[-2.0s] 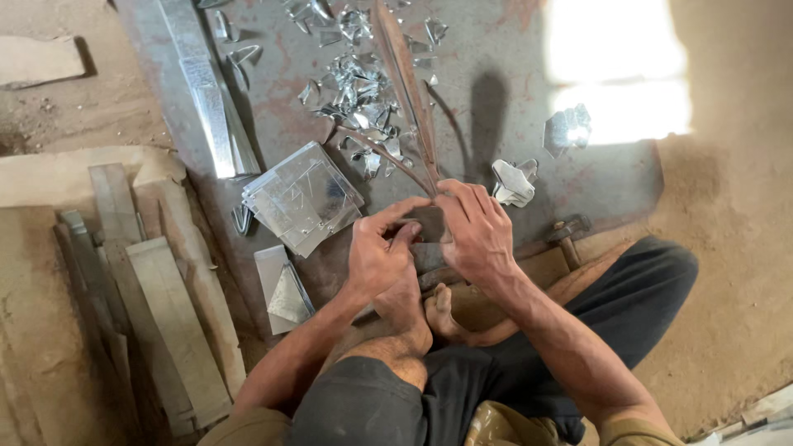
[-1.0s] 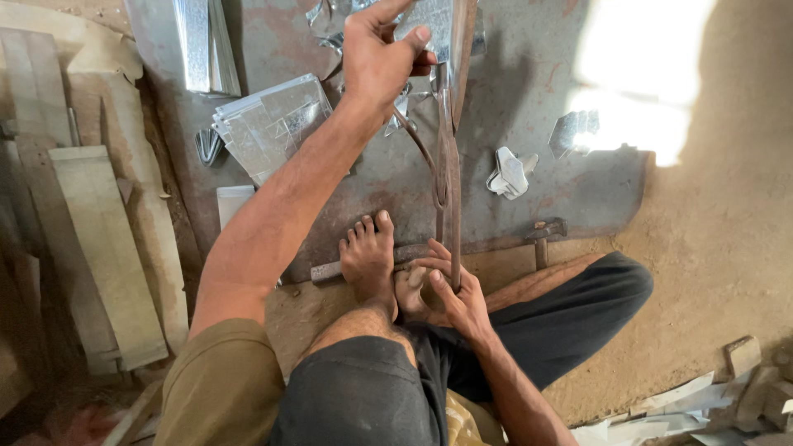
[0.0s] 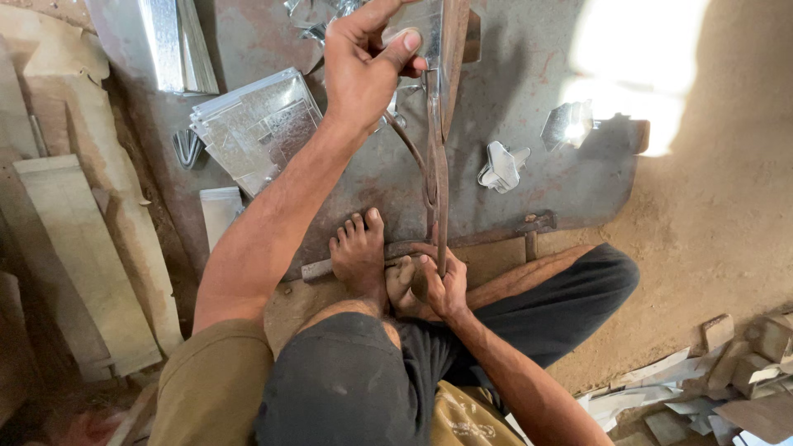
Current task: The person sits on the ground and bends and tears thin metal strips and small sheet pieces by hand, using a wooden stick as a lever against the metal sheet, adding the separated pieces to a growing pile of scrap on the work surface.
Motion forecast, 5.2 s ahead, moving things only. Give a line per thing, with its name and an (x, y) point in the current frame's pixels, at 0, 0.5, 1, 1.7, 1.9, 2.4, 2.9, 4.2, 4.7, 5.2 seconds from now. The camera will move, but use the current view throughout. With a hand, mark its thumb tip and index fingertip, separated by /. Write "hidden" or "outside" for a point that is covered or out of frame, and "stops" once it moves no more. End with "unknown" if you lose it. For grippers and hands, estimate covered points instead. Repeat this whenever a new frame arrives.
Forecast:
large rusty metal shears: (439, 136) (440, 139) (439, 133) (439, 131) (439, 130) (442, 132) (439, 108) stops
small shiny sheet metal piece: (419, 31) (420, 31) (434, 29) (436, 37) (435, 37) (434, 48) (436, 109) (308, 252) (270, 168) (279, 117)
left hand: (417, 36)/outside (420, 43)/(423, 1) (441, 27)/(421, 52) (430, 18)/(421, 34) (417, 20)/(418, 48) (402, 54)/(423, 70) (412, 122)/(429, 137) (351, 251)/(345, 245) (333, 204)/(329, 192) (406, 190)/(402, 144)
right hand: (425, 257)/(417, 246) (428, 272)/(416, 260) (420, 270)/(419, 257) (422, 261)/(424, 238) (436, 256)/(437, 229) (421, 246)/(434, 218) (442, 222)/(467, 194) (644, 148)/(653, 138) outside (415, 226)/(478, 177)

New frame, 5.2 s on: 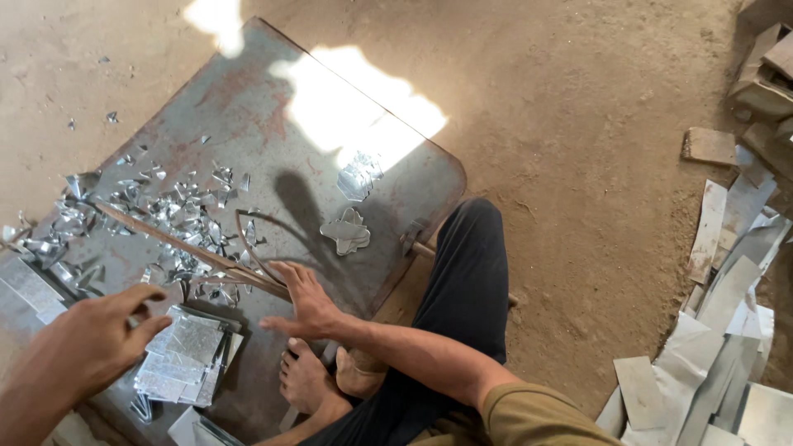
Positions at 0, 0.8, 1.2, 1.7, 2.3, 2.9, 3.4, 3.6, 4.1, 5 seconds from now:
large rusty metal shears: (204, 255) (204, 255) (204, 255) (204, 255) (204, 255) (225, 256) (234, 261) (229, 262) (152, 296) (152, 296)
small shiny sheet metal piece: (190, 338) (190, 338) (190, 338) (190, 338) (190, 338) (190, 338) (185, 340) (182, 341) (234, 324) (266, 335)
left hand: (170, 316)/(157, 296) (317, 268)/(329, 260) (318, 294)/(329, 259) (313, 297)/(333, 271) (312, 299)/(330, 273) (143, 306)/(144, 300) (217, 344)/(171, 317) (221, 345)/(170, 321) (238, 335)/(188, 309) (248, 346)/(253, 316)
right hand: (265, 325)/(274, 262) (376, 256)/(332, 176) (394, 287)/(342, 187) (349, 339)/(311, 217) (352, 327)/(313, 208) (274, 312)/(285, 271) (286, 303)/(290, 287) (287, 305)/(290, 286) (250, 329)/(247, 313) (270, 368)/(224, 323)

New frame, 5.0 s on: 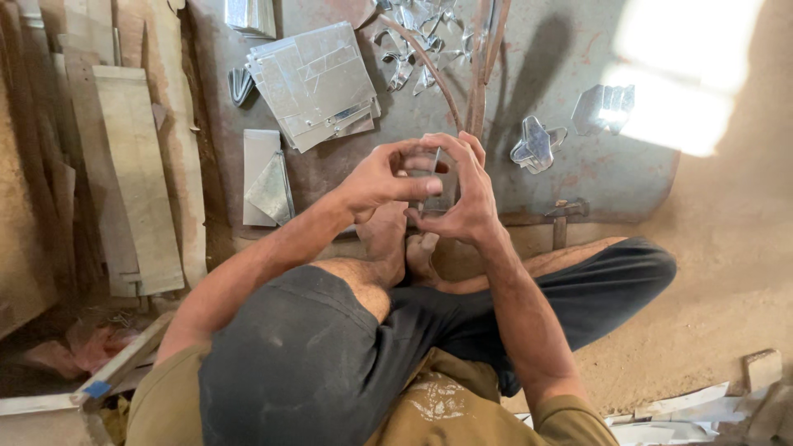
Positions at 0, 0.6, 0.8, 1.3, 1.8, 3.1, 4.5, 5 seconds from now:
large rusty metal shears: (480, 74) (480, 74) (480, 74) (481, 83) (476, 89) (476, 99) (480, 80) (482, 81)
small shiny sheet metal piece: (434, 180) (454, 163) (463, 59) outside outside outside outside outside
left hand: (434, 186)/(442, 150) (473, 202)/(476, 141) (467, 102)/(450, 27) (452, 24)/outside (456, 31)/outside (457, 34)/outside (467, 18)/outside (470, 17)/outside
right hand: (409, 210)/(432, 137) (427, 199)/(471, 130) (439, 190)/(499, 138) (438, 250)/(439, 240) (452, 236)/(444, 222) (443, 233)/(459, 204) (444, 225)/(454, 199) (448, 211)/(460, 192)

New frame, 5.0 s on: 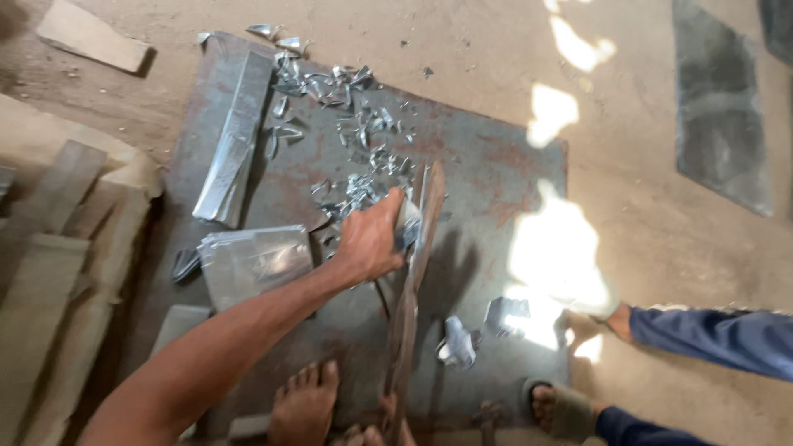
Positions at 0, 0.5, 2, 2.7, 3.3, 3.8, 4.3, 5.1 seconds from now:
large rusty metal shears: (410, 291) (408, 300) (405, 309) (404, 310) (405, 310) (408, 303) (409, 300) (414, 295)
small shiny sheet metal piece: (410, 223) (408, 226) (405, 228) (407, 229) (409, 234) (407, 239) (403, 241) (382, 374)
left hand: (402, 251)/(397, 201) (406, 250)/(397, 205) (396, 253)/(392, 213) (396, 254)/(394, 215) (403, 259)/(399, 214) (394, 269)/(389, 218) (391, 273)/(385, 223) (393, 402)/(410, 361)
right hand: (373, 417)/(386, 394) (370, 437)/(374, 411) outside/(497, 413) (375, 436)/(381, 408) (366, 436)/(391, 399) (372, 436)/(379, 411) (361, 419)/(399, 389) (354, 413)/(386, 345)

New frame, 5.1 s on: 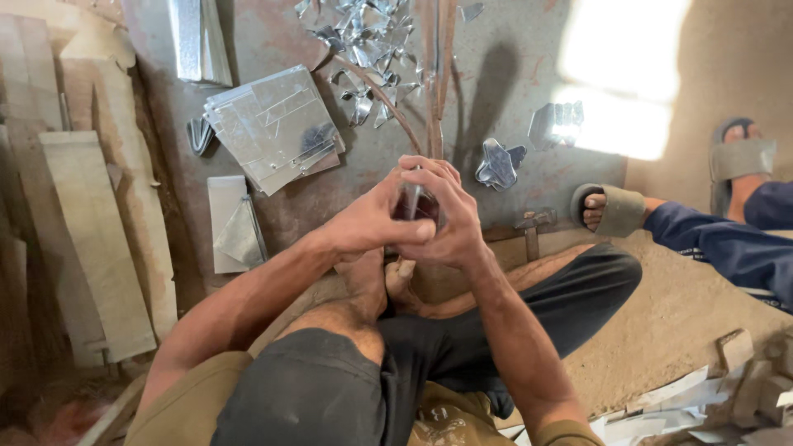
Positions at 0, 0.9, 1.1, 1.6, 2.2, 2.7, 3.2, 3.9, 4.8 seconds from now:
large rusty metal shears: (435, 111) (434, 128) (435, 134) (436, 134) (436, 126) (436, 122) (433, 119) (434, 110) (434, 110)
small shiny sheet metal piece: (414, 201) (394, 18) (401, 36) (404, 38) (401, 33) (398, 49) (398, 52) (406, 170) (403, 157)
left hand: (427, 224)/(441, 184) (361, 2)/(356, 11) (377, 27)/(369, 32) (383, 29)/(375, 35) (383, 38)/(374, 46) (381, 56)/(370, 70) (382, 59)/(373, 73) (391, 176)/(374, 140) (413, 164)/(381, 108)
right hand: (395, 237)/(413, 173) (420, 266)/(423, 253) (421, 265)/(414, 256) (427, 264)/(425, 246) (425, 239)/(443, 215) (410, 260)/(411, 250) (407, 237)/(428, 217) (406, 192)/(412, 184) (395, 193)/(420, 151)

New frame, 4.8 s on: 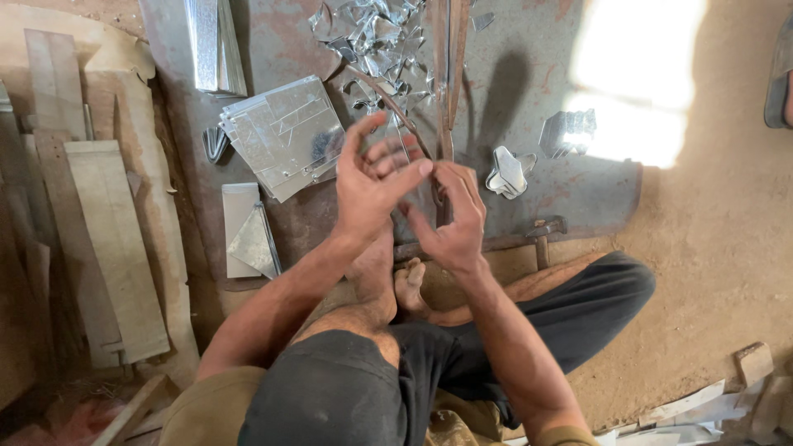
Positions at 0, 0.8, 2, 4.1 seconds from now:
large rusty metal shears: (446, 118) (446, 118) (449, 139) (447, 128)
small shiny sheet metal piece: (415, 167) (394, 26) (428, 34) (429, 54)
left hand: (425, 174)/(394, 119) (366, 9)/(371, 15) (414, 23)/outside (385, 67)/(400, 7)
right hand: (407, 202)/(433, 161) (423, 228)/(453, 194) (430, 257)/(442, 230) (453, 234)/(503, 193)

